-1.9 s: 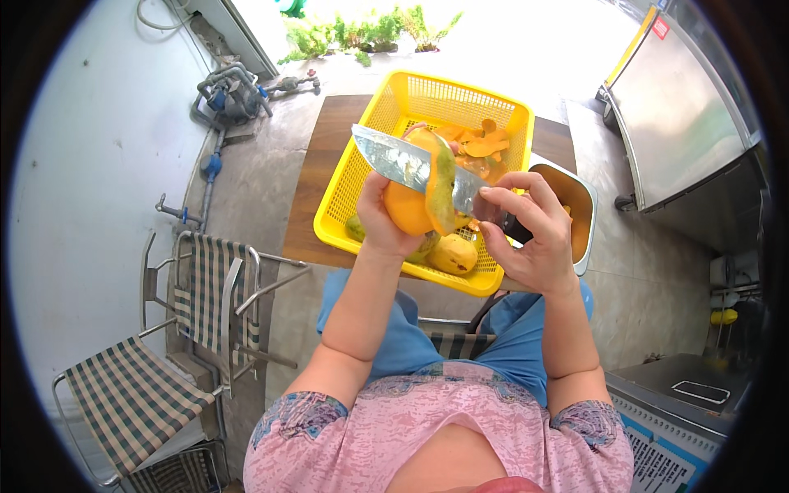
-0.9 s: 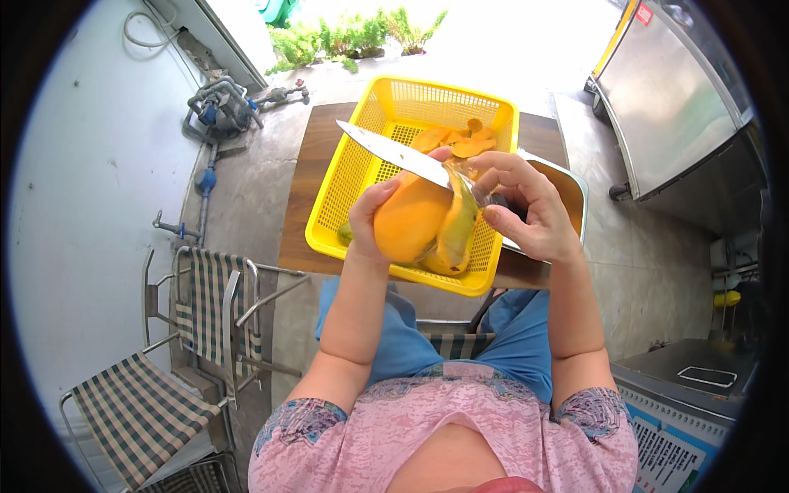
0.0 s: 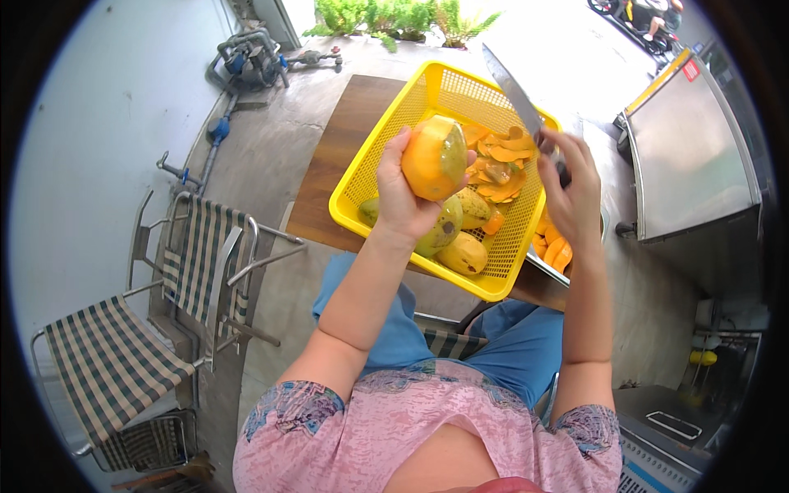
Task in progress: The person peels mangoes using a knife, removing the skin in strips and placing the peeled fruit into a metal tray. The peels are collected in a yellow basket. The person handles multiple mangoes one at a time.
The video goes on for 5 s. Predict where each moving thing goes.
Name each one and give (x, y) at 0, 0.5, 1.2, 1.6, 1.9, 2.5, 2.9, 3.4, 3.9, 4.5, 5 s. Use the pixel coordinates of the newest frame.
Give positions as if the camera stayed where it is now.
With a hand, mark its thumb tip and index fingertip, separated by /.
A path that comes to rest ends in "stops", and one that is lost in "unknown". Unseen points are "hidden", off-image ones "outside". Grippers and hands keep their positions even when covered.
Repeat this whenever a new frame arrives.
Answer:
large kitchen knife with black handle: (530, 118) (459, 207) (455, 201) (472, 195) (481, 194) (492, 189) (487, 182) (487, 174) (501, 143) (545, 108) (459, 211)
ripe yellow-orange mango: (435, 158) (432, 156) (453, 161) (445, 165) (444, 173) (450, 191) (456, 210) (456, 218) (462, 213) (440, 165) (438, 161)
left hand: (400, 128)/(441, 126) (401, 129)/(440, 127) (415, 142)/(456, 132) (407, 142)/(455, 130) (397, 146)/(450, 126) (420, 153)/(467, 133) (434, 165)/(484, 150) (437, 171)/(481, 168) (447, 174)/(500, 178) (408, 131)/(455, 136) (403, 130)/(446, 135)
right hand: (544, 162)/(545, 135) (492, 249)/(496, 219) (493, 244)/(501, 213) (501, 241)/(511, 211) (505, 239)/(514, 208) (520, 238)/(528, 208) (525, 236)/(522, 196) (525, 224)/(510, 165) (531, 190)/(520, 147) (557, 139)/(552, 116) (491, 253)/(491, 225)

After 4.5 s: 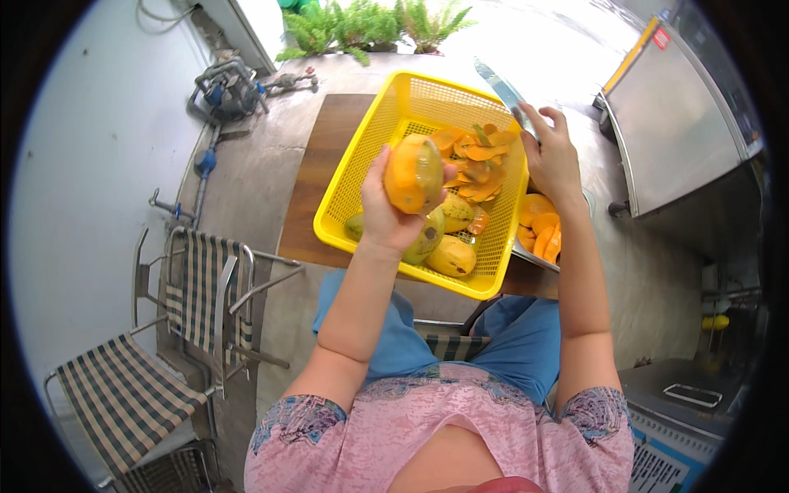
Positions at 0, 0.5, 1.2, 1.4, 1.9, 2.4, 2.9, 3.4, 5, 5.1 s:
large kitchen knife with black handle: (513, 102) (436, 216) (429, 209) (439, 208) (443, 199) (446, 191) (448, 180) (444, 145) (509, 118) (495, 114)
ripe yellow-orange mango: (414, 174) (411, 170) (424, 170) (420, 171) (419, 184) (428, 202) (435, 214) (442, 190) (412, 173) (411, 175)
left hand: (378, 146)/(425, 144) (374, 145)/(416, 144) (379, 149)/(415, 134) (379, 151)/(417, 135) (373, 159)/(421, 136) (392, 176)/(443, 143) (406, 179)/(454, 150) (429, 170)/(453, 151) (380, 148)/(412, 136) (378, 147)/(409, 135)
right hand: (529, 131)/(521, 109) (474, 252)/(468, 225) (475, 247)/(473, 217) (481, 245)/(481, 216) (484, 242)/(483, 211) (490, 236)/(490, 204) (493, 230)/(483, 184) (490, 196)/(475, 150) (522, 149)/(518, 121) (517, 157)/(513, 129)

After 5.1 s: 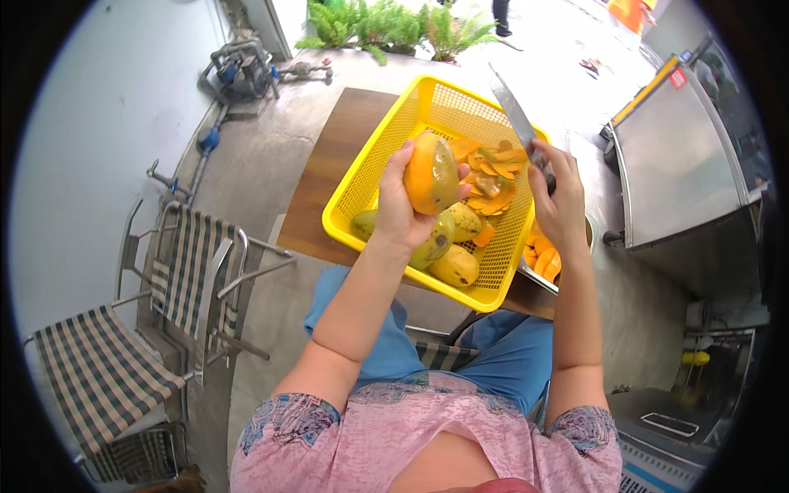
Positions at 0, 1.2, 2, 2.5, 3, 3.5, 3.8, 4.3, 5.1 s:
large kitchen knife with black handle: (523, 127) (450, 209) (470, 211) (471, 196) (478, 192) (471, 161) (478, 173) (476, 144) (474, 164)
ripe yellow-orange mango: (432, 174) (443, 169) (450, 179) (453, 189) (439, 188) (464, 197) (450, 187) (464, 200) (432, 169)
left hand: (404, 140)/(435, 133) (409, 141)/(447, 142) (415, 149)/(459, 143) (411, 155)/(464, 140) (407, 153)/(458, 137) (438, 156)/(476, 148) (430, 154)/(457, 146) (441, 162)/(475, 154) (396, 143)/(423, 138)
right hand: (537, 172)/(537, 144) (484, 249)/(487, 221) (499, 253)/(503, 223) (499, 246)/(505, 214) (504, 240)/(507, 207) (502, 215)/(494, 168) (500, 222)/(504, 168) (509, 204)/(511, 151) (504, 217)/(505, 185)

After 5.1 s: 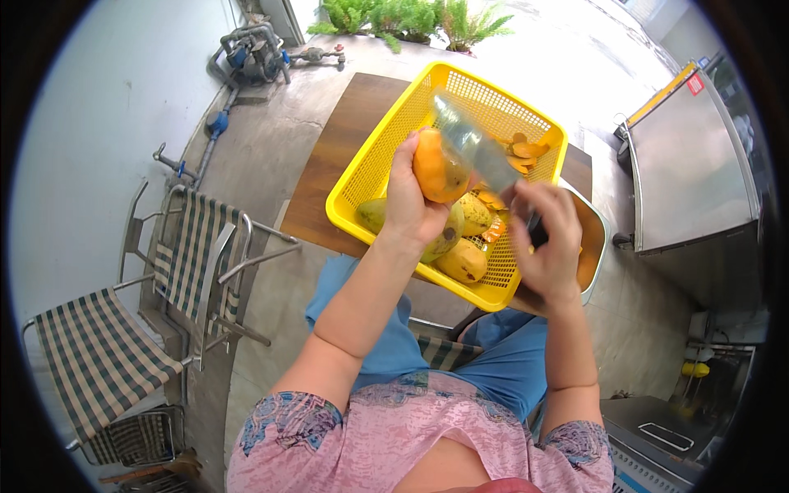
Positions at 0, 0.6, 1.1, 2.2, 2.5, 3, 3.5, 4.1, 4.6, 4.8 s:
large kitchen knife with black handle: (486, 160) (456, 216) (456, 215) (462, 211) (474, 210) (482, 195) (490, 182) (502, 192) (559, 117) (560, 117)
ripe yellow-orange mango: (441, 164) (436, 160) (438, 161) (441, 162) (447, 171) (464, 189) (471, 192) (463, 197) (460, 179) (453, 171)
left hand: (405, 135)/(433, 131) (398, 132)/(433, 135) (404, 131)/(435, 136) (395, 136)/(439, 118) (411, 141)/(459, 123) (422, 145)/(489, 141) (442, 153)/(491, 157) (441, 155)/(482, 157) (430, 142)/(477, 143) (419, 141)/(461, 133)
right hand: (515, 217)/(518, 184) (485, 258)/(489, 229) (485, 257)/(488, 229) (489, 261)/(498, 227) (500, 258)/(508, 225) (512, 253)/(516, 214) (515, 245)/(517, 193) (523, 241)/(536, 185) (562, 160)/(556, 123) (563, 151)/(553, 119)

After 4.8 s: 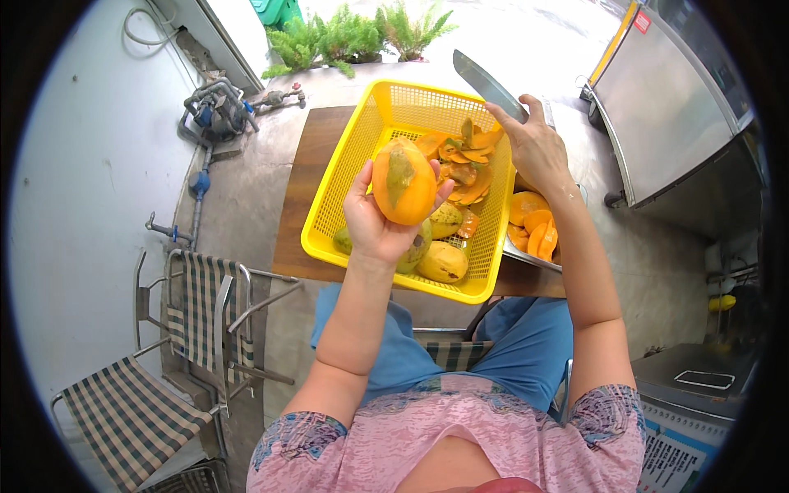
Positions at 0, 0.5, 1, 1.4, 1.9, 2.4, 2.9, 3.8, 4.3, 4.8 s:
large kitchen knife with black handle: (502, 99) (418, 226) (409, 216) (423, 210) (434, 199) (450, 180) (479, 123) (506, 142) (564, 150) (581, 205)
ripe yellow-orange mango: (404, 181) (396, 175) (403, 174) (407, 172) (421, 186) (421, 199) (423, 191) (439, 142) (452, 124) (494, 149)
left hand: (367, 163)/(403, 144) (351, 165)/(382, 149) (357, 161)/(390, 147) (357, 163)/(389, 143) (373, 163)/(411, 142) (385, 162)/(423, 144) (389, 159)/(432, 144) (427, 108)/(458, 121) (432, 92)/(467, 98) (461, 128)/(496, 109)
right hand: (514, 131)/(495, 103) (465, 257)/(451, 227) (459, 248)/(447, 218) (470, 247)/(460, 214) (478, 240)/(470, 205) (494, 223)/(486, 190) (504, 159)/(492, 109) (526, 164)/(516, 122) (568, 179)/(572, 155) (598, 201)/(577, 201)

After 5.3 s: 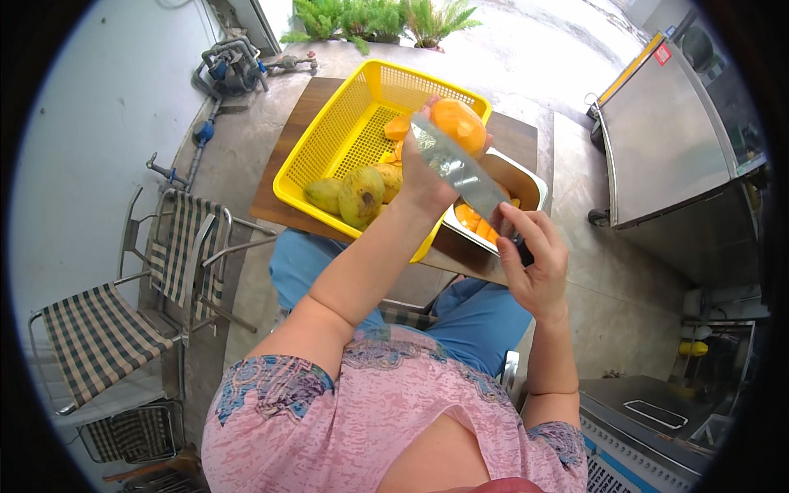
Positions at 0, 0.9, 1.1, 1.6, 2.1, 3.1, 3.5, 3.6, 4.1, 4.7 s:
large kitchen knife with black handle: (476, 189) (481, 201) (474, 202) (487, 218) (507, 227) (526, 226) (530, 219) (529, 212) (531, 201) (554, 177)
ripe yellow-orange mango: (455, 129) (459, 131) (454, 129) (472, 154) (505, 185) (504, 197) (493, 198) (499, 204) (494, 204) (503, 202)
left hand: (421, 108)/(443, 99) (423, 105)/(439, 90) (411, 102)/(434, 85) (446, 122)/(472, 110) (483, 148)/(510, 144) (490, 157)/(519, 156) (481, 160)/(516, 162) (484, 163)/(520, 165) (482, 164)/(517, 167) (491, 165)/(519, 169)
right hand: (503, 237)/(509, 204) (503, 244)/(512, 216) (500, 248)/(508, 219) (507, 256)/(518, 229) (522, 258)/(532, 235) (536, 255)/(546, 233) (539, 246)/(546, 228) (539, 241)/(545, 223) (537, 227)/(541, 210) (535, 194)/(541, 190)

